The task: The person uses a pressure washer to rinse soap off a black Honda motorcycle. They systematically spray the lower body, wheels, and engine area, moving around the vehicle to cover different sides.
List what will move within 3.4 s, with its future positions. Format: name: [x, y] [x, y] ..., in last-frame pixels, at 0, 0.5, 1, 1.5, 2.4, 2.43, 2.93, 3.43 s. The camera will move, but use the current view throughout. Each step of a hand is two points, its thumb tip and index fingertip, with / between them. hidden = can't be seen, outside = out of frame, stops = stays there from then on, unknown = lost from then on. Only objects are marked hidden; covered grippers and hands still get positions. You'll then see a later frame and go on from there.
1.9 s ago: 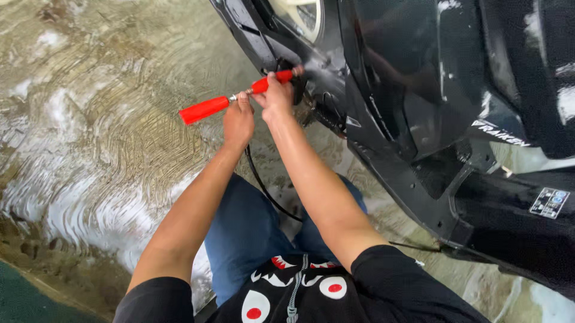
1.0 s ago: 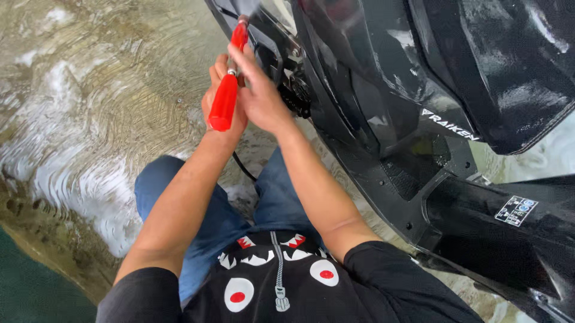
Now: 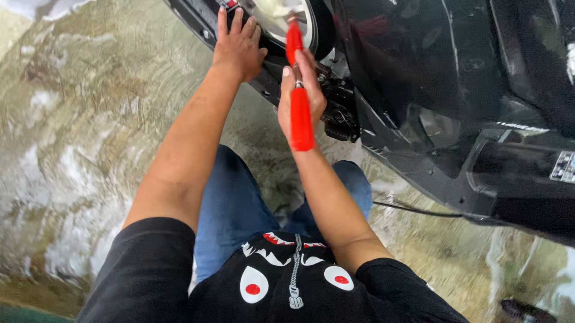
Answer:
red pressure washer spray gun with black hose: [298, 83] [272, 84] [273, 104] [272, 123] [275, 104] [278, 101] [296, 75] [240, 43]
left hand: [267, 52]/[260, 22] [272, 45]/[254, 18] [298, 56]/[284, 26] [301, 50]/[286, 28] unknown
right hand: [288, 69]/[296, 52] [262, 71]/[273, 57] [261, 93]/[273, 85] [261, 110]/[272, 100] [267, 92]/[274, 85] [269, 89]/[277, 83] [287, 58]/[294, 52] [229, 29]/[238, 21]

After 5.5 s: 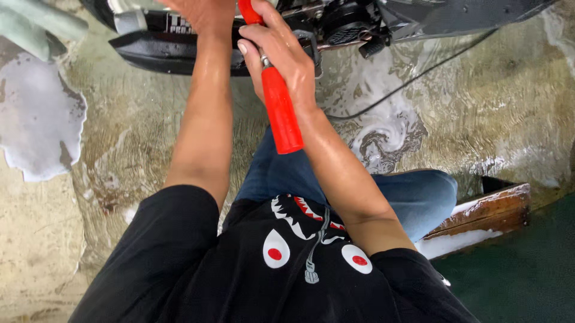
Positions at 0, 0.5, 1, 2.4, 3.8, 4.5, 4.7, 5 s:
red pressure washer spray gun with black hose: [266, 63] [261, 65] [240, 74] [276, 44] [284, 25] [302, 17] [290, 38] [267, 42]
right hand: [241, 42]/[244, 28] [242, 48]/[242, 40] [223, 62]/[222, 50] [262, 36]/[267, 32] [275, 12]/[281, 9] outside [282, 24]/[283, 20] [255, 31]/[257, 26]

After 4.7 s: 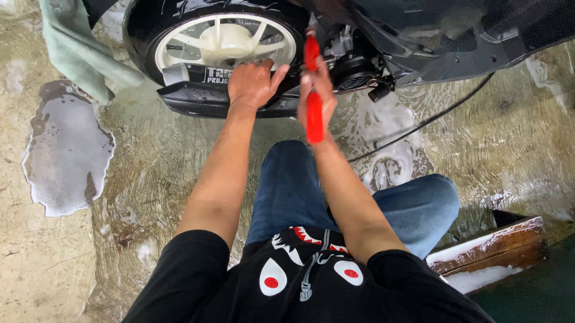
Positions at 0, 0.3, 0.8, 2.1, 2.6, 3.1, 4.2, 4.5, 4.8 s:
red pressure washer spray gun with black hose: [313, 85] [293, 89] [297, 79] [318, 83] [317, 82] [313, 79] [327, 108] [329, 108] [341, 122]
left hand: [284, 66]/[267, 71] [269, 57]/[263, 66] [270, 56]/[262, 62] [268, 64]/[265, 65] [264, 69]/[264, 68] [269, 69]/[266, 67] [288, 79]/[264, 69] [289, 79]/[264, 72] [322, 93]/[315, 98]
right hand: [306, 74]/[306, 71] [284, 80]/[285, 76] [289, 70]/[291, 67] [312, 74]/[314, 69] [311, 72]/[314, 68] [304, 71]/[307, 68] [311, 103]/[316, 99] [316, 100]/[321, 94] [333, 113]/[341, 103]

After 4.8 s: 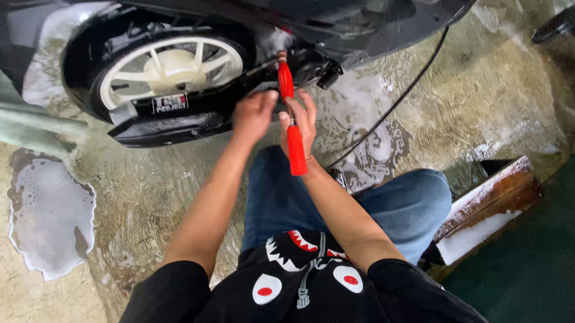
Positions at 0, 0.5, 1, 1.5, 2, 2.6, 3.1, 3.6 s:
red pressure washer spray gun with black hose: [291, 119] [308, 148] [295, 150] [307, 149] [332, 158] [328, 152] [332, 145] [374, 123]
left hand: [272, 95]/[269, 101] [313, 132]/[315, 136] [297, 138]/[295, 138] [311, 143]/[308, 137] [335, 162]/[334, 150] [331, 158]/[329, 144] [336, 138]/[334, 139] [327, 116]/[334, 111]
right hand: [283, 112]/[289, 101] [305, 151]/[316, 131] [299, 153]/[306, 151] [304, 158]/[309, 148] [323, 166]/[333, 153] [322, 160]/[325, 158] [325, 152]/[328, 152] [392, 108]/[396, 94]

